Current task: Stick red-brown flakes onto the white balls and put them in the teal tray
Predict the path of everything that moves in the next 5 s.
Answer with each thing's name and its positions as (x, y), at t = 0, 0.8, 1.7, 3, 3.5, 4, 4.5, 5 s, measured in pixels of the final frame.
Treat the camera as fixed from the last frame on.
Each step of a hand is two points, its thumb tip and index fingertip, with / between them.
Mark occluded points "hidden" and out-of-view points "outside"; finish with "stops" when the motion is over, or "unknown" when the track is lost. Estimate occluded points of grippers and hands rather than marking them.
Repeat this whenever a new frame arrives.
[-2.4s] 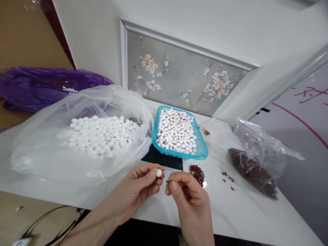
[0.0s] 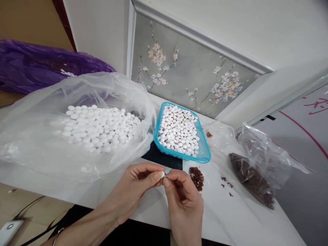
small white ball: (162, 174) (160, 171) (165, 184) hidden hidden hidden hidden hidden
small white ball: hidden hidden hidden hidden hidden (153, 181) (165, 184) (165, 186)
thin pick: (167, 174) (167, 181) (214, 186) (200, 176) (186, 186) (168, 196) (169, 187) hidden
left hand: (164, 173)/(165, 172) (161, 168)/(163, 166) (169, 188)/(166, 186) unknown
right hand: (166, 180)/(166, 181) (173, 180)/(173, 176) (217, 191)/(212, 188) (202, 180)/(201, 175) (192, 192)/(187, 189) (172, 199)/(170, 200) (171, 190)/(169, 195) (169, 191)/(168, 197)

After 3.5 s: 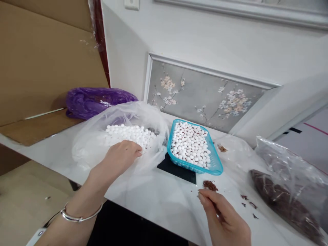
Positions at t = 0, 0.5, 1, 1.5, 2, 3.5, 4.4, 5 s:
small white ball: hidden (170, 176) (180, 184) (180, 186) (180, 186) (183, 189) (180, 188) (183, 196)
thin pick: (199, 191) (182, 194) (183, 188) hidden hidden (220, 193) (220, 195) (228, 196)
left hand: (140, 152)/(144, 157) (168, 170)/(171, 171) (181, 179)/(181, 188) (181, 184)/(181, 185) (181, 184)/(181, 185) (186, 196)/(186, 185) (183, 192)/(187, 193) (184, 202)/(189, 197)
right hand: (205, 195)/(201, 195) (186, 196)/(185, 198) (185, 191)/(184, 195) (183, 193)/(183, 197) (181, 189)/(182, 193) (226, 195)/(219, 195) (227, 198)/(220, 199) (233, 200)/(230, 201)

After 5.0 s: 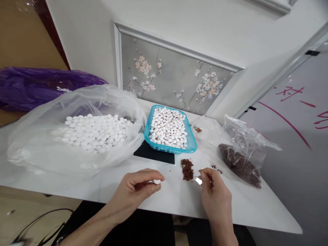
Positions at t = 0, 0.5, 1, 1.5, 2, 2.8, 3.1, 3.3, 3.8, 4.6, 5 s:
small white ball: hidden hidden hidden (139, 161) (150, 170) (150, 171) (151, 171) (150, 169) (149, 172) (152, 172) hidden
thin pick: (199, 172) (177, 176) (166, 178) (151, 181) (154, 173) hidden hidden hidden (156, 174) (191, 169) (190, 171)
left hand: (158, 187)/(163, 181) (165, 142)/(174, 128) (112, 143)/(120, 146) (138, 157)/(142, 156) (150, 164)/(152, 170) (151, 166)/(153, 170) (152, 167)/(156, 170) (150, 164)/(155, 169) (153, 175)/(153, 170) (156, 177)/(158, 171) (161, 138)/(168, 123)
right hand: (203, 174)/(201, 175) (181, 179)/(178, 176) (162, 182)/(157, 185) (156, 181)/(153, 182) (158, 176)/(154, 180) (156, 173)/(153, 176) (156, 170)/(158, 173) (161, 171)/(160, 170) (160, 178)/(156, 175) (195, 172)/(191, 173) (193, 173)/(190, 172)

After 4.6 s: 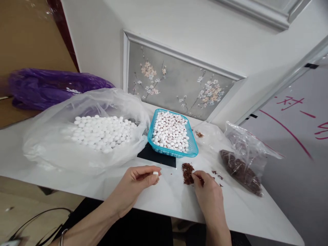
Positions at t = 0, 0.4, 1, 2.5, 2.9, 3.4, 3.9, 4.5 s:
thin pick: (192, 173) (191, 175) (193, 176) (160, 183) (156, 183) (157, 181) hidden hidden
left hand: (159, 178)/(161, 172) (165, 141)/(172, 127) (122, 133)/(127, 134) (153, 177)/(155, 174) stops
right hand: (196, 177)/(192, 177) (194, 177)/(191, 176) (196, 177)/(194, 178) (163, 185)/(161, 185) (159, 185)/(156, 188) (159, 186)/(156, 190) (163, 181)/(157, 186) (161, 182)/(158, 185)

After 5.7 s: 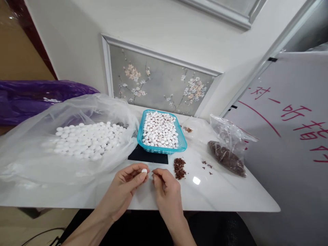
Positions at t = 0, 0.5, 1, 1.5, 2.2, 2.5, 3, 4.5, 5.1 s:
small white ball: hidden hidden hidden hidden (153, 168) (155, 172) (148, 174) (150, 179) (151, 178)
thin pick: (153, 174) (151, 174) (149, 178) (150, 176) (184, 171) (188, 173) (159, 180) hidden hidden
left hand: (148, 174)/(148, 169) (149, 177)/(148, 173) (159, 139)/(160, 127) (106, 145)/(111, 145) (155, 169)/(156, 166) (155, 170)/(157, 169) (148, 171)/(150, 174) (149, 178)/(152, 175) (152, 178)/(155, 176)
right hand: (157, 176)/(151, 175) (156, 176)/(149, 179) (154, 180)/(148, 181) (156, 179)/(149, 180) (188, 173)/(184, 174) (190, 173)/(189, 172) (160, 184)/(159, 186) (156, 180)/(155, 186) (154, 178)/(160, 177)

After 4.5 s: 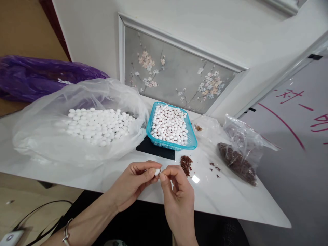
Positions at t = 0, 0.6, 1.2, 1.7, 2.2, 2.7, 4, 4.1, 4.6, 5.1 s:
small white ball: (157, 172) (158, 171) (157, 166) (156, 168) (157, 167) (158, 163) hidden hidden hidden hidden
small white ball: hidden hidden hidden hidden hidden hidden hidden hidden (160, 169) (156, 163)
thin pick: hidden hidden (162, 169) (160, 170) (161, 168) (206, 166) (186, 168) (180, 169) (183, 163) (173, 170)
left hand: (157, 171)/(159, 167) (160, 171)/(162, 169) (158, 167)/(161, 163) (157, 169)/(162, 169) (158, 168)/(163, 165) (159, 165)/(161, 161) (104, 135)/(114, 136) (107, 130)/(115, 128) (163, 171)/(164, 167) (157, 162)/(159, 163)
right hand: (163, 174)/(162, 179) (162, 171)/(168, 171) (166, 170)/(163, 166) (164, 170)/(161, 166) (164, 170)/(160, 168) (208, 169)/(204, 166) (188, 171)/(187, 170) (183, 171)/(181, 170) (189, 168)/(183, 165) (175, 171)/(174, 173)

